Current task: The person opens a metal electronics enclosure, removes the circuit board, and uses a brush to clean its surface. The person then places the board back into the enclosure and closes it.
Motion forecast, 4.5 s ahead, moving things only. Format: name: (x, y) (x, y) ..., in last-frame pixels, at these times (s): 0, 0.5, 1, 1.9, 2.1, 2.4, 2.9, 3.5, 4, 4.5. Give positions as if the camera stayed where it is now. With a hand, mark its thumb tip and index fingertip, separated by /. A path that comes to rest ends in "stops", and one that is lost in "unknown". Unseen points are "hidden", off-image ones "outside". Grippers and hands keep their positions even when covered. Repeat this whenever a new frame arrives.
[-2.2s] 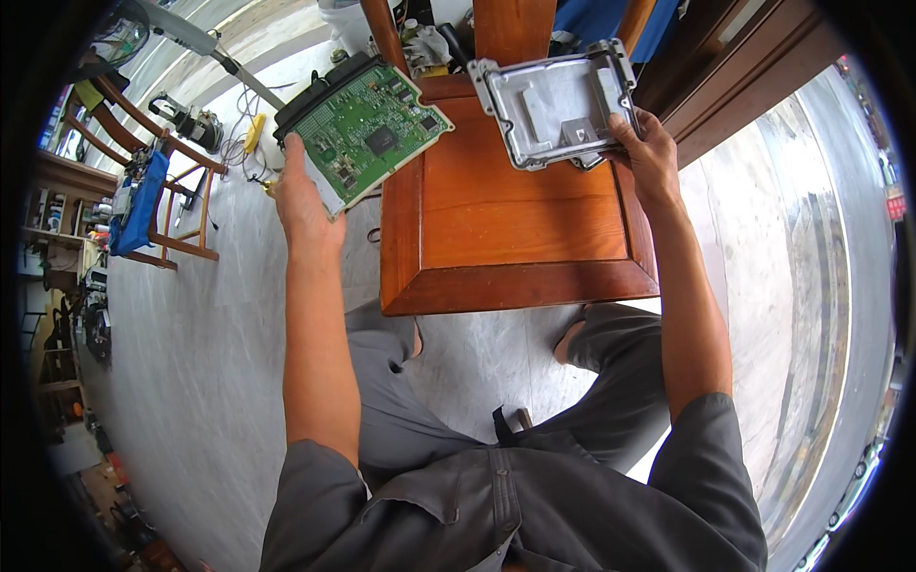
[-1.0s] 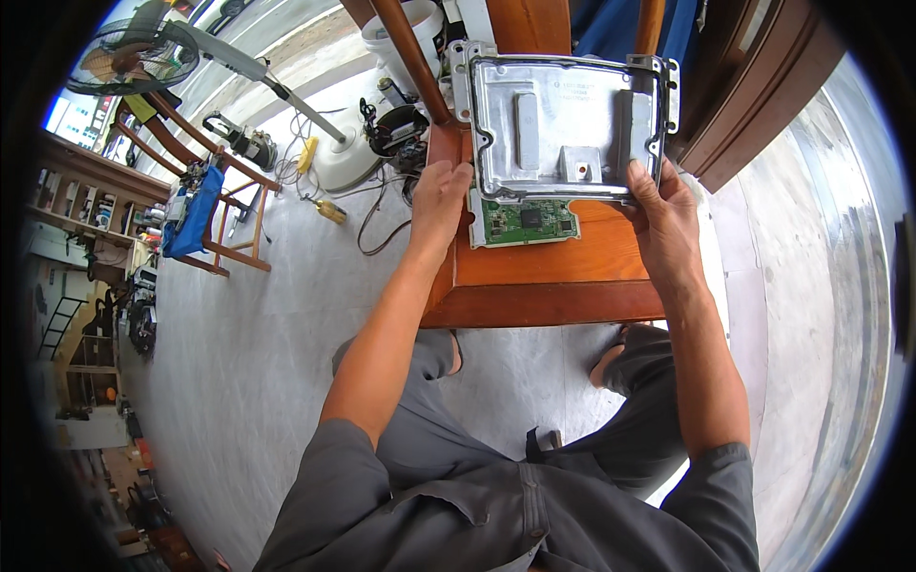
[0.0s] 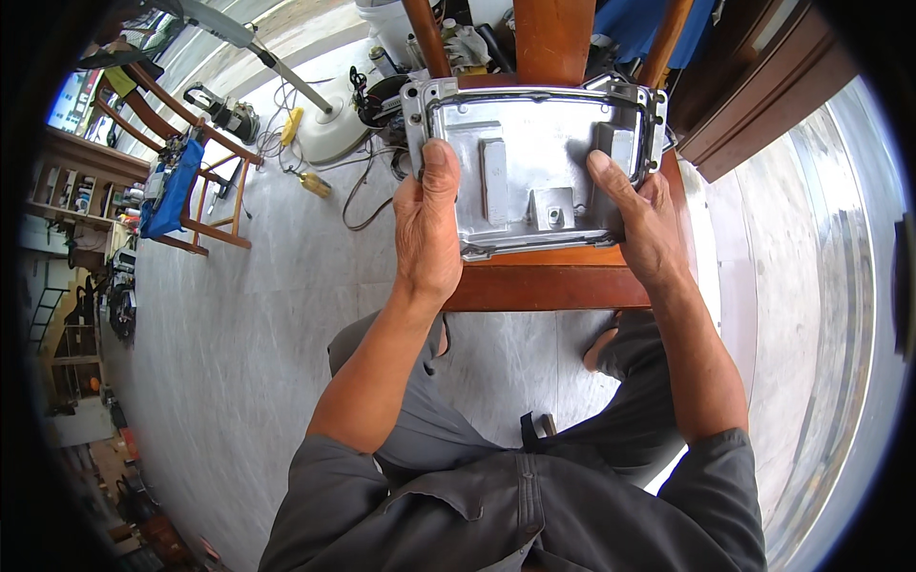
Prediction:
silver metal enclosure housing: (534, 166) (531, 166) (524, 164) (512, 159) (503, 155) (508, 154) (513, 152) (519, 161) (523, 174) (448, 113)
left hand: (424, 141)/(449, 192) (418, 140)/(449, 186) (415, 148)/(431, 194) (401, 134)/(455, 131) (393, 136)/(448, 137) (397, 140)/(439, 162) (392, 158)/(416, 136) (410, 132)/(452, 120) (436, 124)/(482, 128) (410, 136)/(461, 119)
right hand: (591, 158)/(585, 175) (579, 171)/(582, 188) (575, 171)/(579, 196) (602, 159)/(600, 154) (617, 148)/(603, 154) (595, 161)/(597, 161) (601, 169)/(608, 168) (614, 159)/(619, 179) (626, 143)/(617, 173) (649, 127)/(602, 160)

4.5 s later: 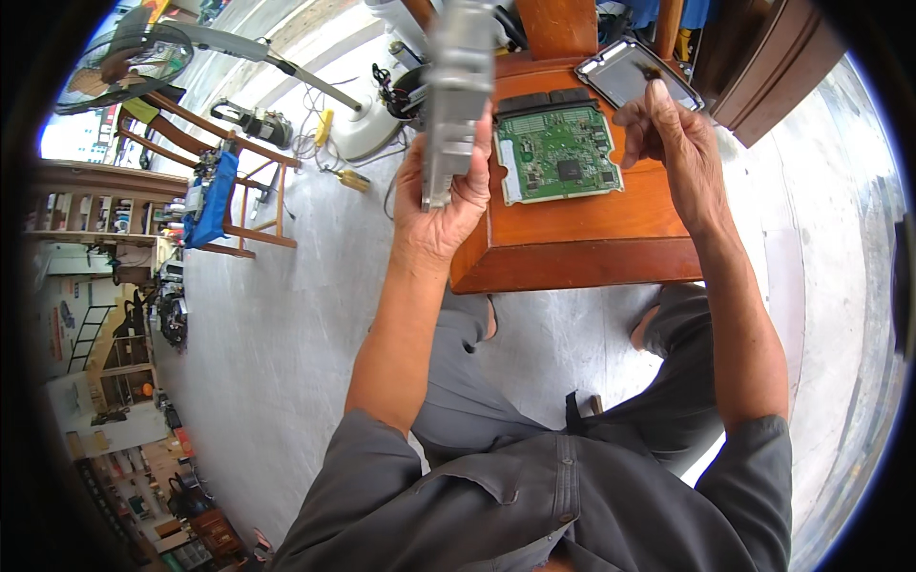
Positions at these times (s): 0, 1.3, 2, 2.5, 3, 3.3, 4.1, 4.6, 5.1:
silver metal enclosure housing: (458, 97) (281, 181) (330, 143) (463, 118) (517, 136) (508, 147) (506, 159) (532, 173) (496, 178)
left hand: (425, 125)/(473, 101) (394, 141)/(401, 130) (414, 148)/(427, 152) (555, 155)/(568, 176) (588, 178)/(617, 201) (573, 175)/(637, 210) (558, 177)/(635, 220) (579, 197)/(632, 254) (600, 219)/(606, 244)
right hand: (659, 86)/(620, 127) (542, 156)/(565, 179) (599, 116)/(601, 127) (629, 119)/(615, 121) (652, 135)/(648, 152) (744, 148)/(733, 149) (665, 184)/(652, 143) (629, 205)/(639, 205) (763, 159)/(754, 160)

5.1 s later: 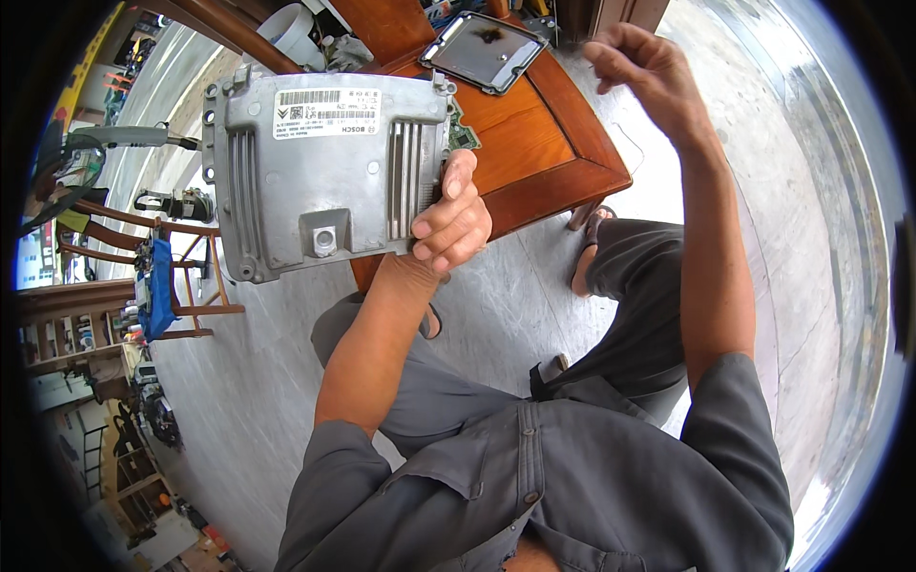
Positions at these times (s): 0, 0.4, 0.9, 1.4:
silver metal enclosure housing: (326, 169) (254, 176) (298, 128) (291, 130)
left hand: (432, 168)/(446, 187) (336, 151)/(368, 143) (257, 159)/(279, 152) (226, 171)/(250, 154)
right hand: (598, 54)/(595, 61) (696, 92)/(723, 83) (625, 135)/(617, 138) (600, 78)/(610, 89)

